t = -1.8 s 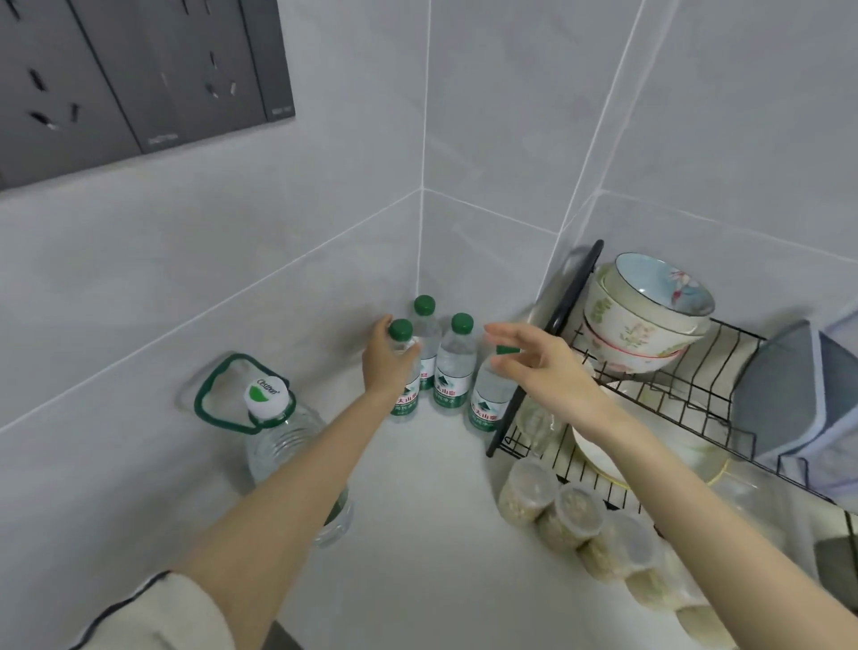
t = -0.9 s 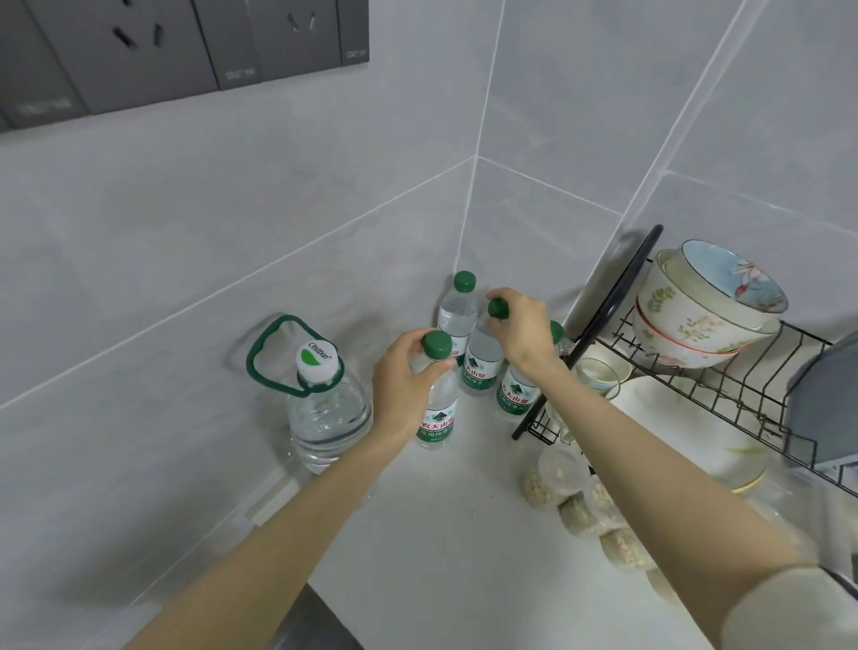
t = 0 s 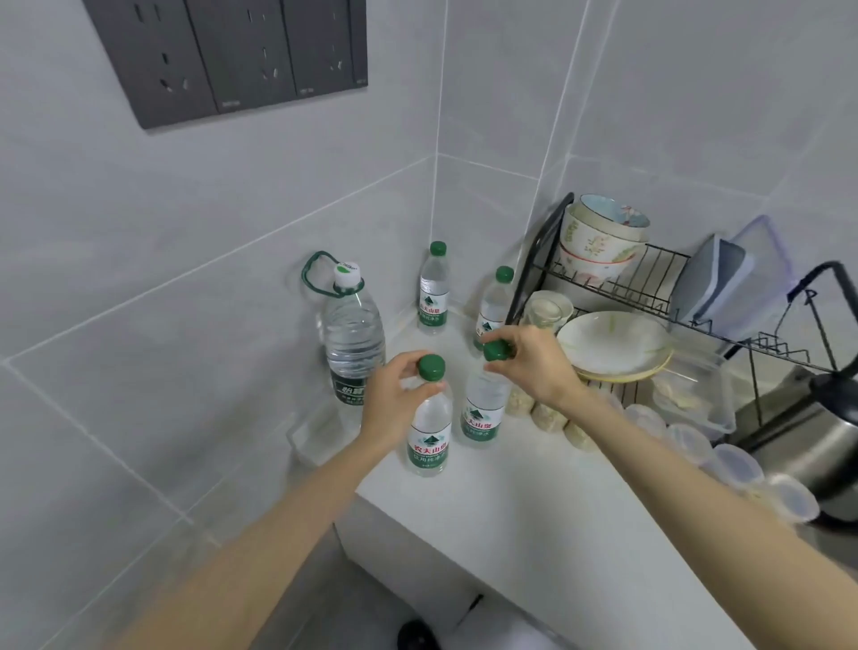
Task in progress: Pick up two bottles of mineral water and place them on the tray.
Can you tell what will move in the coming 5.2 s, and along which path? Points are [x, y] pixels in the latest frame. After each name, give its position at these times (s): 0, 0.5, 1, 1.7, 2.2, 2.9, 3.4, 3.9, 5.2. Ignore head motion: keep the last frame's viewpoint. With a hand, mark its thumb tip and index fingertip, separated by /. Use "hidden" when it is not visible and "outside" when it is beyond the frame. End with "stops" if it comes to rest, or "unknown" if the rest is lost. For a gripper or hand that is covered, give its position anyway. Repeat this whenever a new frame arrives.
small green-capped water bottle: [429, 420] [445, 467] [444, 463] [452, 451] [585, 466] hidden hidden hidden hidden
small green-capped water bottle: [487, 395] [500, 470] [500, 456] [503, 465] [687, 532] hidden hidden hidden hidden
left hand: [445, 385]/[434, 356] [466, 438]/[456, 403] [457, 490]/[439, 430] [466, 491]/[441, 447] [597, 529]/[568, 453] unknown
right hand: [486, 368]/[481, 340] [510, 445]/[500, 418] [492, 468]/[521, 404] [482, 492]/[516, 449] [646, 560]/[705, 516] unknown

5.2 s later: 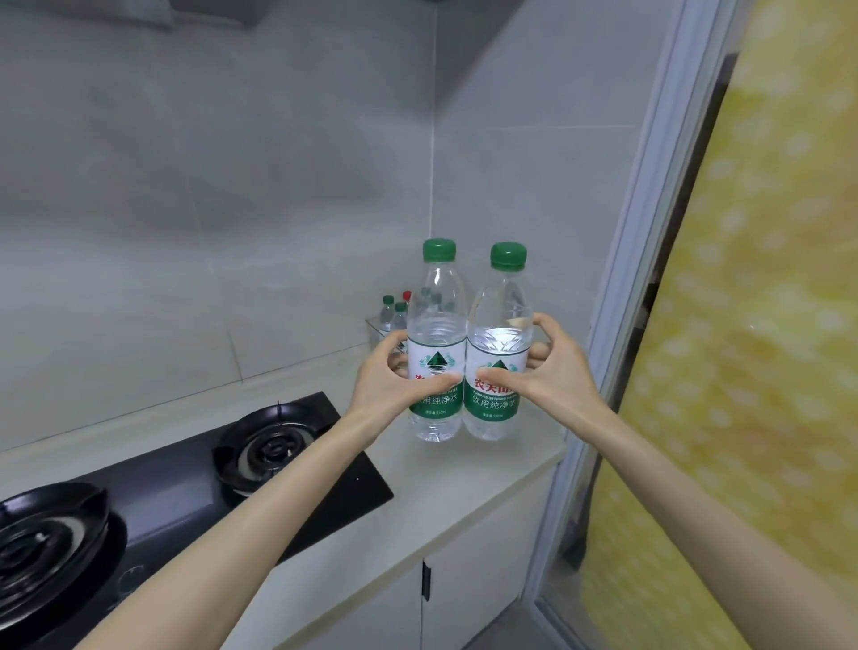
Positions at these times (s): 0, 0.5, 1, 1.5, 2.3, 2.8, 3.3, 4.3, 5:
small green-capped water bottle: [437, 343] [409, 301] [410, 304] [415, 327] [413, 344] [416, 337] [416, 337] [434, 316] hidden
small green-capped water bottle: [497, 344] [491, 297] [469, 282] [462, 305] [456, 335] [457, 335] [462, 333] [477, 318] [477, 318]
left hand: [457, 381]/[427, 340] [427, 319]/[402, 303] [426, 314]/[401, 302] [430, 333]/[403, 327] [427, 351]/[403, 345] [423, 340]/[403, 327] [423, 340]/[404, 322] [396, 316]/[389, 304] outside/[199, 632]
right hand: [479, 379]/[509, 324] [481, 316]/[501, 289] [461, 299]/[477, 275] [455, 319]/[466, 300] [452, 345]/[456, 325] [450, 338]/[453, 318] [460, 337]/[462, 313] [432, 311]/[421, 296] [314, 548]/[270, 527]

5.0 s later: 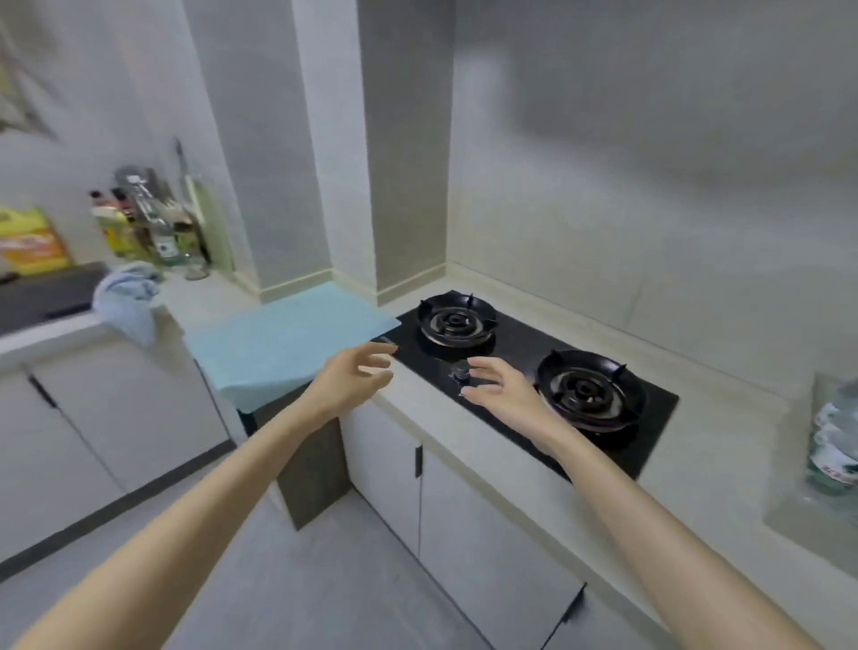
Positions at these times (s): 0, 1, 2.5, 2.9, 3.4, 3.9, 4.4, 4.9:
left hand: [390, 373]/[399, 349] outside outside outside outside outside outside outside
right hand: [463, 388]/[466, 359] outside outside outside outside outside outside outside

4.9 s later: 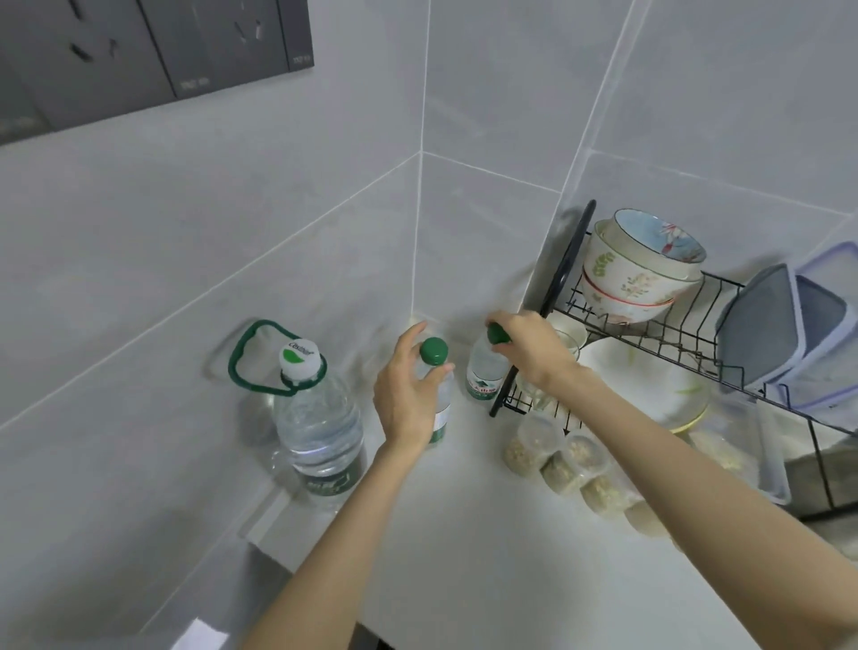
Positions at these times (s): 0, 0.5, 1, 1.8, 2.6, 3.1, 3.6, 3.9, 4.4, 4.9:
small green-capped water bottle: [433, 394] [433, 504] [462, 577] [440, 549] [543, 512] outside hidden hidden hidden hidden
small green-capped water bottle: [488, 363] [499, 470] [524, 555] [508, 526] [619, 511] outside hidden hidden hidden hidden
left hand: [450, 365]/[425, 324] [468, 486]/[437, 434] [509, 579]/[473, 523] [488, 617]/[435, 558] [591, 587]/[562, 520] outside unknown
right hand: [494, 347]/[491, 324] [519, 447]/[501, 410] [552, 555]/[534, 513] [519, 597]/[536, 522] [626, 580]/[663, 511] outside unknown

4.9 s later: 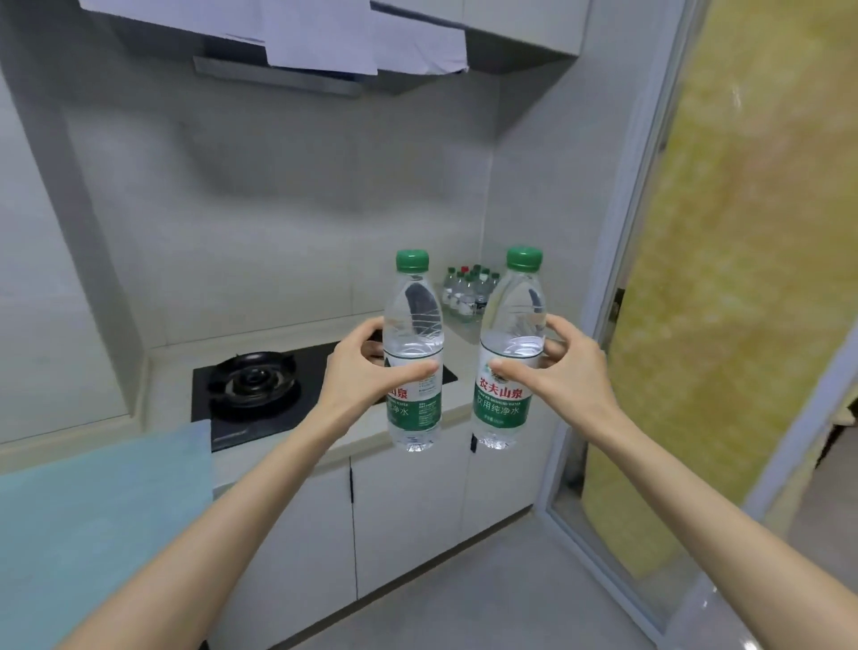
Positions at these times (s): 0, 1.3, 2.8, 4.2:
small green-capped water bottle: [413, 352] [495, 239] [481, 302] [481, 303]
small green-capped water bottle: [509, 350] [532, 243] [495, 301] [494, 303]
left hand: [437, 363]/[408, 321] [503, 244]/[487, 232] [489, 307]/[473, 294] [481, 278]/[476, 270]
right hand: [492, 366]/[518, 316] [525, 246]/[539, 229] [491, 301]/[496, 290] [499, 275]/[496, 261]

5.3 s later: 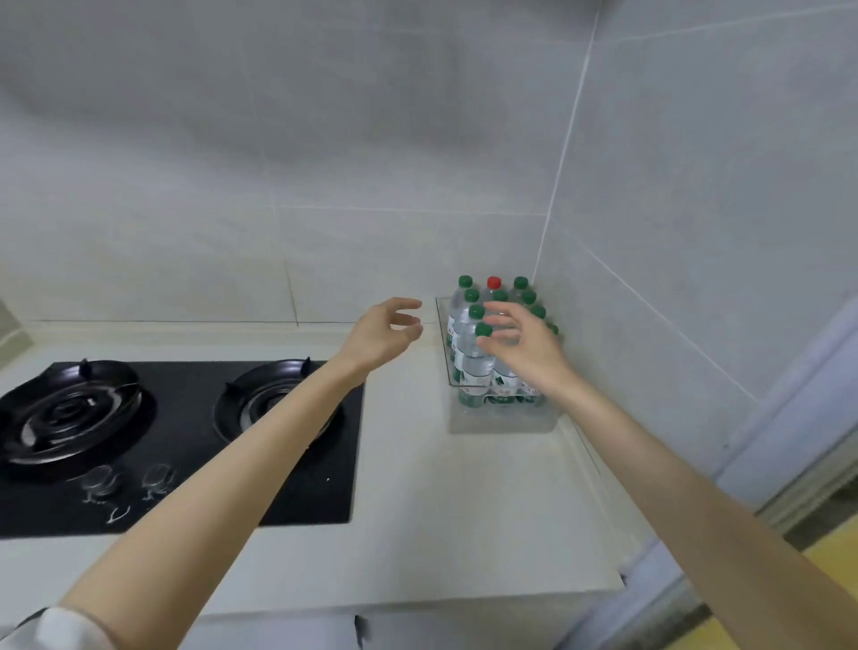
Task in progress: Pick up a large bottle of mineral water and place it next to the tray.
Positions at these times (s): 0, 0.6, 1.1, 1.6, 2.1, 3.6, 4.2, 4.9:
left hand: [419, 325]/[421, 304] [121, 502]/[134, 443] unknown
right hand: [478, 338]/[483, 305] [266, 480]/[266, 405] unknown

